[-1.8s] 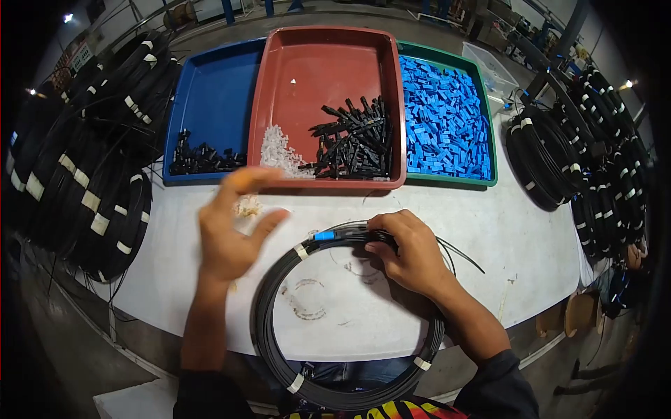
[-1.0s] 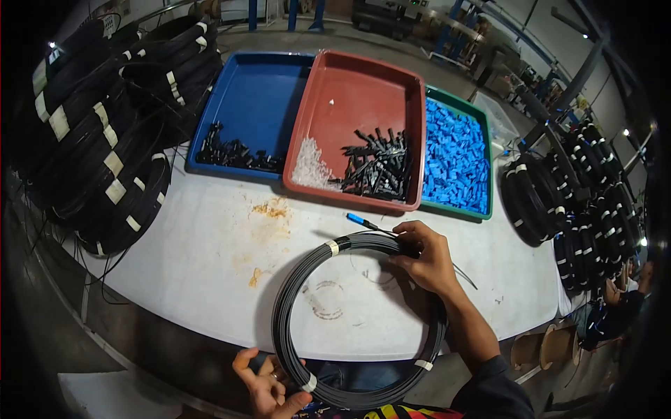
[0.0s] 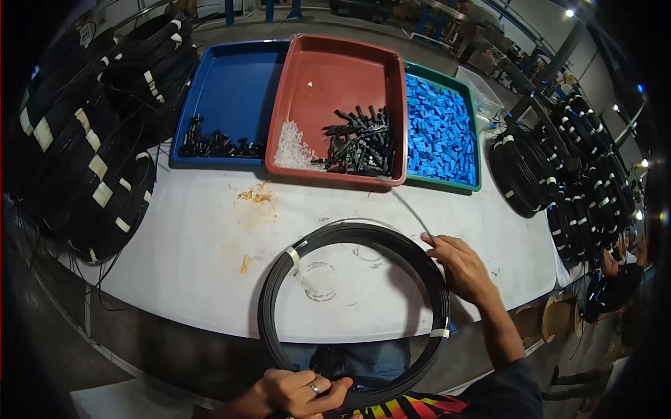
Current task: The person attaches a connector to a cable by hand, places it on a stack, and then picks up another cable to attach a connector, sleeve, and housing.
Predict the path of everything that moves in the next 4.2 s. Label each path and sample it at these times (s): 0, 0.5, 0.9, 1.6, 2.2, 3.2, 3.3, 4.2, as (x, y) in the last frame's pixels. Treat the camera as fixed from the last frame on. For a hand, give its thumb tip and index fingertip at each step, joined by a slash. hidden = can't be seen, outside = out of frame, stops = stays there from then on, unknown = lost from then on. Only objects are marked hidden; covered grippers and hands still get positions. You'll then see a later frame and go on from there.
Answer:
coiled black cable with blue connector: (354, 314) (357, 299) (352, 293) (330, 276) (324, 270) stops
left hand: (347, 392)/(366, 414) (360, 374)/(389, 384) (360, 376)/(374, 368) (208, 186)/(206, 177) (200, 132)/(208, 126) (189, 131)/(195, 122) (190, 133)/(199, 125) (188, 127)/(195, 120)
right hand: (438, 262)/(430, 250) (437, 232)/(436, 212) (372, 154)/(375, 152) (321, 218)/(322, 214) (318, 210)/(321, 209) stops

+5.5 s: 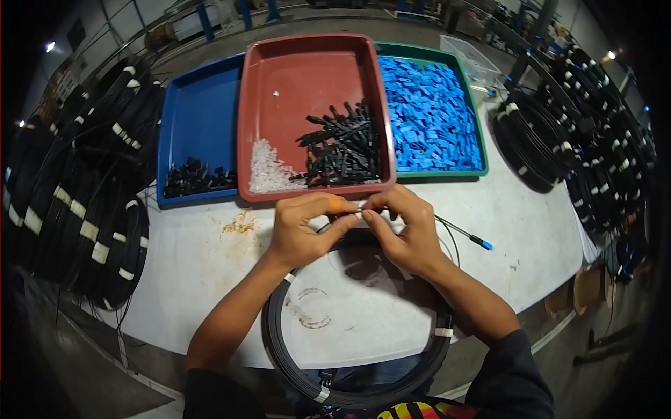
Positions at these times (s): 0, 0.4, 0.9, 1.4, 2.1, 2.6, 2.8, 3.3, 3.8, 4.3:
coiled black cable with blue connector: (358, 317) (342, 317) (337, 304) (333, 302) (333, 302) (341, 309) (351, 314) (371, 314) (367, 312) (365, 309)
small black connector cap: hidden hidden hidden hidden hidden (182, 146) (228, 154) (368, 199) (371, 214) (368, 218)
left hand: (353, 221)/(353, 207) (340, 220)/(337, 209) (175, 159)/(180, 149) (184, 160)/(186, 157) (181, 167)/(187, 162) (182, 154)/(185, 146) (228, 160)/(229, 148) (362, 202)/(361, 192) (366, 220)/(362, 209) (363, 226)/(360, 215)
right hand: (370, 214)/(372, 212) (371, 217)/(372, 215) (367, 216)/(373, 214) (361, 222)/(369, 220) (361, 224)/(368, 221) (359, 228)/(364, 225) (365, 223)/(368, 218) (394, 216)/(399, 216) stops

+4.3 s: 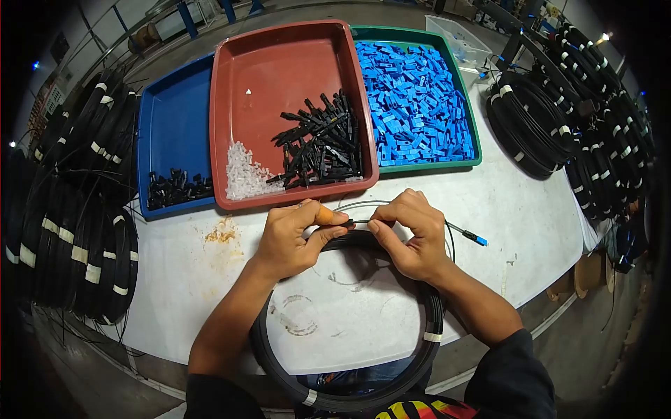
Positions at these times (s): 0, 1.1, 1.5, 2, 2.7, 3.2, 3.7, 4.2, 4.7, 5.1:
coiled black cable with blue connector: (347, 321) (352, 326) (342, 327) (347, 323) (342, 325) (335, 326) stops
black connector body: hidden hidden hidden hidden (303, 163) (304, 209) (307, 223) (314, 239) (324, 244) (329, 252)
left hand: (342, 231)/(338, 221) (340, 223)/(339, 222) (333, 233)/(331, 232) (289, 165)/(283, 158) (304, 170)/(300, 156) (305, 222)/(301, 195) (311, 227)/(299, 207) (315, 245)/(312, 233) (327, 250)/(321, 239) (331, 256)/(329, 248)
right hand: (373, 224)/(377, 223) (359, 233)/(360, 216) (356, 239)/(349, 226) (358, 246)/(353, 234) (362, 248)/(353, 236) (357, 250)/(351, 242) (362, 246)/(349, 234) (346, 244)/(343, 233) (346, 247)/(347, 239) (351, 255)/(355, 246)

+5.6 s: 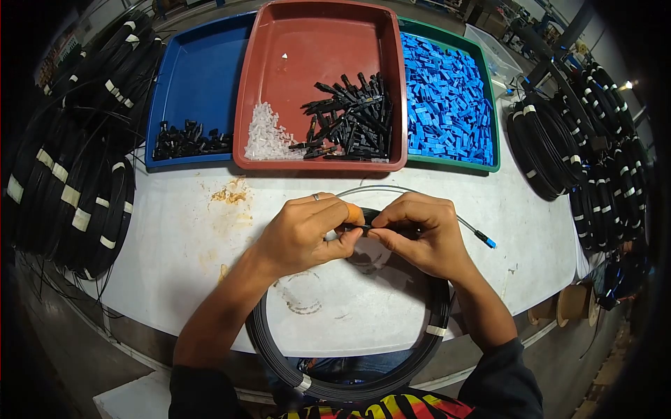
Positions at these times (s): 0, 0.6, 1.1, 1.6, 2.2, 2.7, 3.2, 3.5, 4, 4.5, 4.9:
left hand: (356, 233)/(355, 222) (352, 229)/(351, 217) (357, 232)/(353, 219) (354, 232)/(354, 229) (356, 233)/(356, 227) (348, 229)/(353, 213) (348, 228)/(337, 201) (346, 228)/(335, 202) (348, 229)/(331, 198) (349, 232)/(336, 205) (274, 150)/(276, 135)
right hand: (377, 235)/(379, 223) (388, 231)/(384, 215) (381, 236)/(376, 220) (381, 229)/(377, 216) (380, 229)/(377, 216) (388, 230)/(380, 216) (393, 239)/(366, 222) (394, 239)/(364, 223) (392, 238)/(368, 224) (391, 242)/(365, 226) (384, 235)/(381, 217)

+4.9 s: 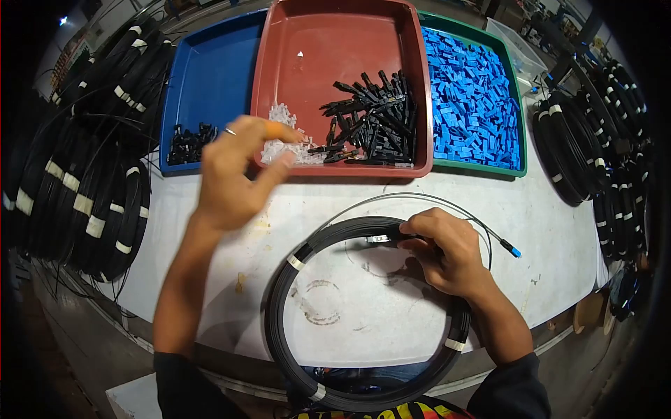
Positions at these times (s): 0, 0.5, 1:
coiled black cable with blue connector: (367, 313) (356, 296) (357, 296)
left hand: (290, 158)/(291, 143) (275, 131)/(278, 124) (288, 132)/(294, 126)

